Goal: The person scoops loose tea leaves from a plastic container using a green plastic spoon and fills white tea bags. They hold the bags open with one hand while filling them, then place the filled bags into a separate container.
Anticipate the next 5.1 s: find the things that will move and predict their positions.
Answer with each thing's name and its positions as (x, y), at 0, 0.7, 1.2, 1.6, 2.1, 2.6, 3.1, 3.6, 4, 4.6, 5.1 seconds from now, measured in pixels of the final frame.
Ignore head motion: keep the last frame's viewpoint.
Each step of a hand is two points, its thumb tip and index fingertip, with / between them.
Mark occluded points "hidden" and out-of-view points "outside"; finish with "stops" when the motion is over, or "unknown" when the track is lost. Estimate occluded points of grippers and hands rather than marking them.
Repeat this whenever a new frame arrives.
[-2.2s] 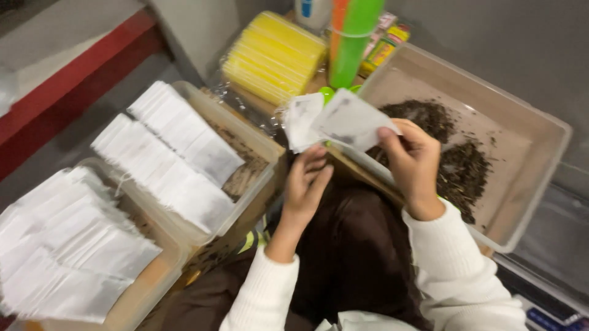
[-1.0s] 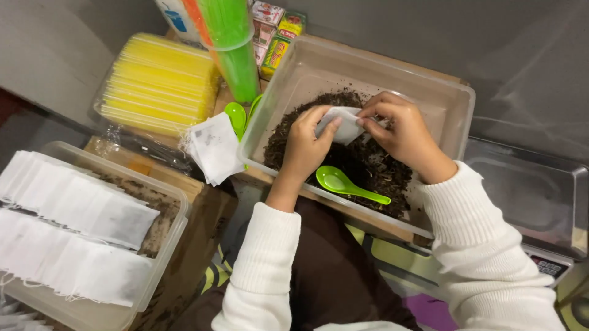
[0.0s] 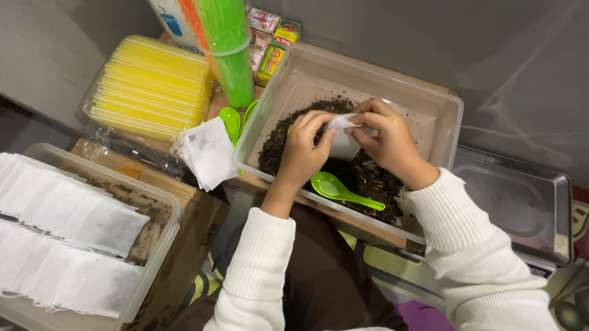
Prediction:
white tea bag: (343, 133) (336, 128) (334, 132) (337, 131) (334, 134) (311, 127) (301, 131) (285, 135) (288, 134) stops
green plastic spoon: (343, 192) (343, 192) (343, 192) (343, 192) (343, 192) (342, 192) (341, 170) (313, 151) (320, 154) (329, 145) (323, 147)
left hand: (334, 128)/(338, 119) (334, 127)/(331, 110) (343, 132)/(318, 98) (345, 150)/(329, 98) (339, 156)/(345, 116) (332, 127)/(311, 114) (318, 136)/(298, 120) (303, 133)/(282, 123) (306, 134)/(284, 123) (299, 135)/(278, 120) (296, 142)/(276, 116)
right hand: (349, 127)/(350, 126) (347, 135)/(351, 131) (349, 135)/(354, 132) (344, 141)/(342, 148) (339, 145)/(341, 130) (360, 203)/(359, 178) (349, 163)/(343, 161) (324, 151)/(316, 150) (329, 143)/(321, 144) (347, 123)/(339, 128) (334, 141)/(328, 140)

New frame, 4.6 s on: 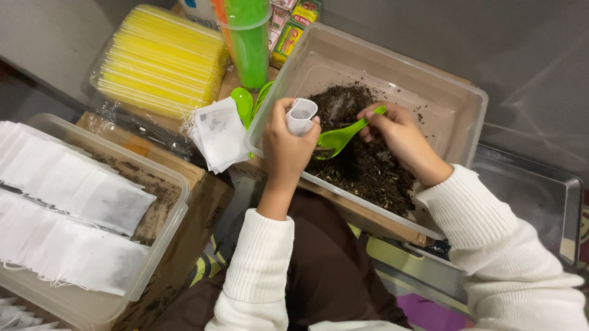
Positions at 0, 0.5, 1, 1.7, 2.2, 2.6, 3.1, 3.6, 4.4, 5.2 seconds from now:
white tea bag: (300, 117) (303, 116) (310, 121) (326, 135) (320, 131) (322, 129) (320, 128) (320, 128) (324, 134) (319, 129)
green plastic spoon: (347, 134) (340, 137) (365, 118) (360, 122) (344, 121) (385, 89) (373, 112) (365, 121) (366, 111) (400, 100)
left hand: (318, 122)/(296, 105) (313, 129)/(295, 100) (315, 137)/(307, 107) (327, 153)/(326, 122) (326, 145)/(322, 121) (322, 144)/(318, 120) (320, 142)/(315, 120) (320, 143)/(315, 119) (326, 148)/(323, 118) (322, 142)/(314, 104)
right hand: (367, 113)/(359, 117) (352, 131)/(345, 130) (394, 96)/(384, 98) (384, 110)/(376, 107) (371, 146)/(362, 143) (414, 90)/(407, 86) (388, 101)/(380, 101) (386, 104)/(378, 106) (396, 102)/(389, 96) (415, 92)/(409, 89)

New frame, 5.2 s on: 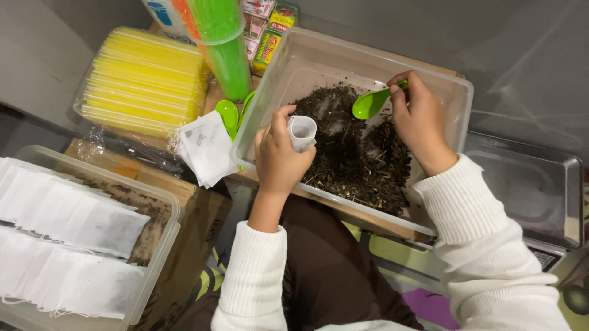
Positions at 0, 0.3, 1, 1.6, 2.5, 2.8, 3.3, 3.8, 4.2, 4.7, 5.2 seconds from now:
green plastic spoon: (380, 97) (363, 115) (355, 124) (363, 111) (332, 122) (368, 93) (373, 83) (346, 121) (361, 112) (356, 108) (325, 121)
right hand: (394, 87)/(388, 85) (376, 102)/(370, 102) (368, 106)/(363, 109) (389, 87)/(381, 90) (357, 139)/(349, 136) (403, 86)/(396, 83) (387, 88)/(382, 79) (363, 107)/(354, 106) (393, 88)/(378, 92) (393, 87)/(378, 88) (349, 145)/(339, 140)

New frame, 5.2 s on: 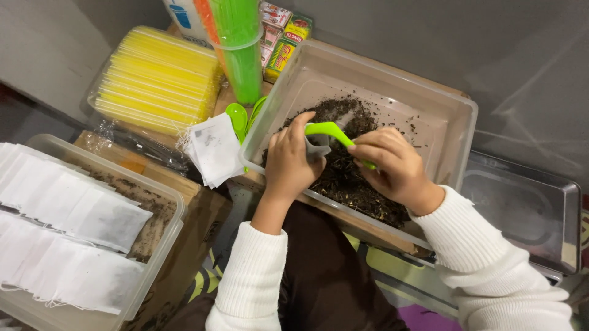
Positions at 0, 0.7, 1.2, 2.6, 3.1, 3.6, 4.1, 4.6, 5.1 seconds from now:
green plastic spoon: (335, 131) (385, 103) (355, 140) (335, 135) (340, 134) (378, 121) (356, 140) (367, 130) (348, 114)
left hand: (319, 159)/(313, 113) (315, 158)/(309, 123) (316, 157)/(310, 118) (317, 157)/(311, 112) (319, 154)/(313, 124) (316, 135)/(309, 135) (294, 132)/(306, 128) (300, 141)/(301, 123) (316, 161)/(306, 116)
right hand: (356, 155)/(348, 150) (404, 101)/(395, 96) (372, 123)/(363, 124) (358, 152)/(348, 146) (362, 145)/(354, 139) (404, 99)/(393, 104) (366, 124)/(361, 127) (395, 102)/(382, 111) (372, 117)/(368, 108)

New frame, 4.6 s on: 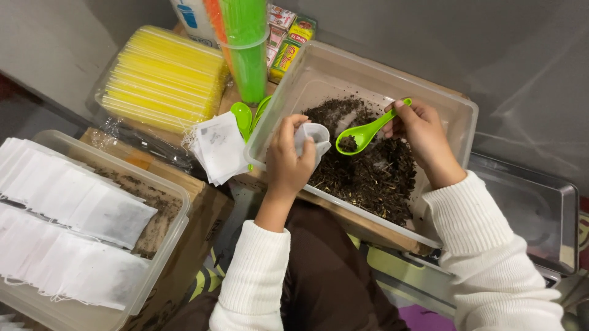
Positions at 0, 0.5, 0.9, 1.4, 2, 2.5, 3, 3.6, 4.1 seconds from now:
white tea bag: (312, 143) (315, 142) (314, 143) (307, 137) (326, 156) (317, 145) (325, 154) (334, 160) (319, 138)
green plastic spoon: (370, 130) (352, 113) (347, 116) (372, 128) (363, 142) (382, 111) (370, 131) (359, 140) (380, 120)
left hand: (305, 139)/(306, 121) (320, 158)/(311, 114) (302, 152)/(302, 112) (295, 131)/(289, 107) (328, 177)/(325, 115) (333, 165)/(304, 93) (334, 170)/(315, 103) (335, 178)/(326, 114) (315, 152)/(317, 124)
right hand: (397, 101)/(384, 111) (376, 116)/(372, 107) (371, 131)/(368, 126) (392, 115)/(387, 113) (375, 131)/(370, 125) (420, 110)/(404, 108) (399, 133)/(385, 131) (376, 119)/(368, 128) (412, 98)/(399, 105)

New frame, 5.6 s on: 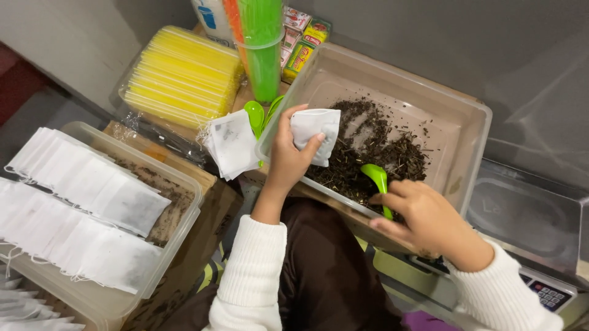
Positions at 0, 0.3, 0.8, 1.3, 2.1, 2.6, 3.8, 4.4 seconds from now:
white tea bag: (315, 134) (322, 139) (332, 137) (326, 124) (325, 135) (329, 128) (129, 216) (130, 205)
left hand: (324, 136)/(306, 106) (332, 143)/(316, 110) (334, 153)/(316, 102) (326, 143)/(300, 99) (318, 137)/(298, 105) (275, 181)/(252, 160) (131, 261)/(99, 254) (135, 262)/(121, 254)
right hand: (369, 223)/(375, 205) (340, 141)/(340, 114) (335, 131)/(337, 111) (337, 133)/(343, 110) (334, 139)/(338, 114) (343, 122)/(341, 107) (150, 229)/(143, 226) (162, 227)/(142, 225)

